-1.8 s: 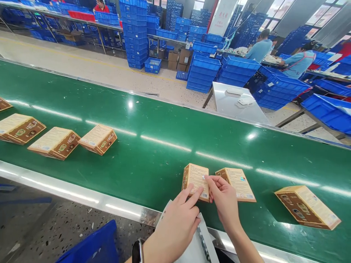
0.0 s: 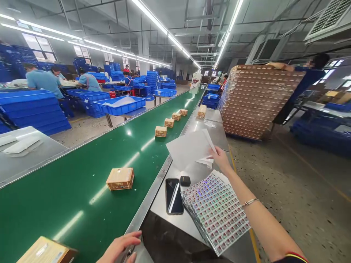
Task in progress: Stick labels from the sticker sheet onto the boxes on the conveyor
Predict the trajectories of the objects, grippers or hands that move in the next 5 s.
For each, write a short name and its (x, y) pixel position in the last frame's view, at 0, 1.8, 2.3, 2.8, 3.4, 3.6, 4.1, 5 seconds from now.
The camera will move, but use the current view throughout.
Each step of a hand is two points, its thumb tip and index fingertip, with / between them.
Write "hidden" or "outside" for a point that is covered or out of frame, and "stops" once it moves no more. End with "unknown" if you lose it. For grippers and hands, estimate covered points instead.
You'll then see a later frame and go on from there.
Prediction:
holographic sticker sheet: (217, 210) hidden hidden hidden outside outside outside hidden

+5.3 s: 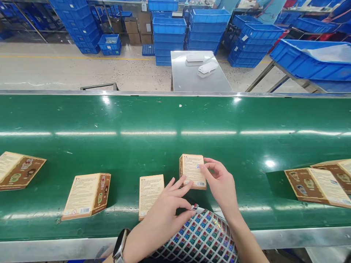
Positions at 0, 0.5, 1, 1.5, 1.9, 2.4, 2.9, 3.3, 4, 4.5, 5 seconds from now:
holographic sticker sheet: (200, 236) (200, 235) (176, 246) (174, 239) (165, 245) (258, 222) (241, 229) (232, 228) (231, 228) (214, 223) (201, 224)
small holographic sticker: (199, 167) outside outside outside outside outside outside outside outside outside hidden
small holographic sticker: hidden hidden outside (153, 199) (150, 200) (331, 195) stops
left hand: (194, 213)/(195, 219) (193, 217)/(191, 228) (169, 225)/(167, 233) (167, 232)/(166, 240) (162, 236)/(161, 243) (249, 213)/(249, 218) (226, 208)/(218, 222) (219, 208)/(223, 205) (226, 212)/(230, 216) (198, 199)/(195, 209) (193, 201)/(195, 208)
right hand: (201, 165)/(202, 170) (205, 182)/(200, 176) (181, 220)/(182, 226) (176, 183)/(178, 184) (175, 184)/(177, 185) (264, 167)/(256, 166) (244, 208)/(237, 198) (243, 200)/(240, 205) (228, 171)/(230, 164) (225, 200)/(219, 193) (205, 201)/(202, 200)

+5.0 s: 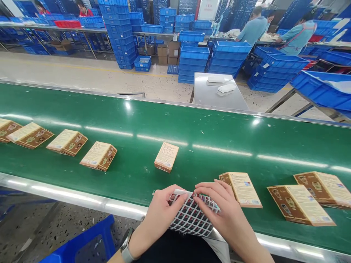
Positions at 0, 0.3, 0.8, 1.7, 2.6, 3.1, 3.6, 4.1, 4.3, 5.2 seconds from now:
holographic sticker sheet: (191, 215) (186, 215) (175, 217) (174, 222) (149, 225) (151, 228) (165, 231) (168, 228) (170, 227) (150, 222)
left hand: (187, 193)/(188, 202) (179, 190)/(180, 195) (176, 191)/(176, 195) (172, 191)/(173, 195) (144, 196)/(147, 200) (150, 210)/(154, 211) (163, 216)/(168, 216) (168, 207)/(169, 205) (167, 203)/(169, 207) (151, 201)/(153, 201)
right hand: (198, 195)/(196, 194) (196, 197)/(194, 201) (187, 154)/(186, 156) (192, 193)/(189, 186) (170, 187)/(169, 188) (156, 165)/(158, 166) (171, 163)/(180, 159) (179, 206)/(179, 211) (181, 202)/(177, 198) (160, 156)/(161, 157)

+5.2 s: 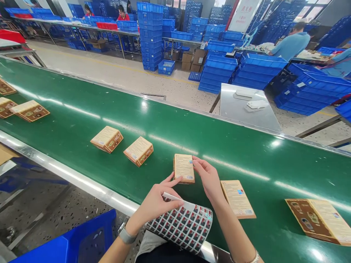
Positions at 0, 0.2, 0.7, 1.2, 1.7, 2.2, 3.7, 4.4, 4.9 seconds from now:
holographic sticker sheet: (182, 224) (185, 227) (197, 234) (200, 233) (221, 250) (224, 250) (200, 230) (216, 234) (231, 228)
left hand: (183, 204)/(184, 204) (186, 209)/(189, 210) (200, 219)/(203, 217) (195, 209)/(193, 188) (220, 223)/(214, 229) (223, 222)/(217, 233) (206, 210)/(200, 213) (226, 215)/(220, 218) (234, 204)/(228, 211)
right hand: (195, 161)/(192, 162) (195, 162)/(193, 165) (205, 163)/(213, 163) (225, 220)/(224, 225) (237, 232)/(233, 239) (239, 228)/(237, 239) (237, 175)/(232, 174) (243, 175)/(246, 177) (270, 214)/(260, 207)

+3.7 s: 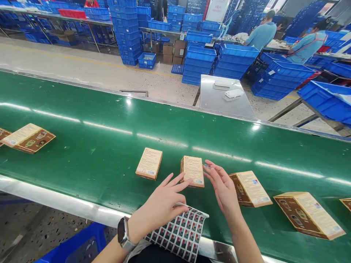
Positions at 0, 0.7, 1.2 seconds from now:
holographic sticker sheet: (180, 231) (197, 229) (207, 224)
left hand: (186, 209)/(180, 213) (206, 209)/(201, 213) (209, 199)/(205, 207)
right hand: (213, 169)/(209, 168) (219, 167)/(224, 167) (240, 203)/(232, 197)

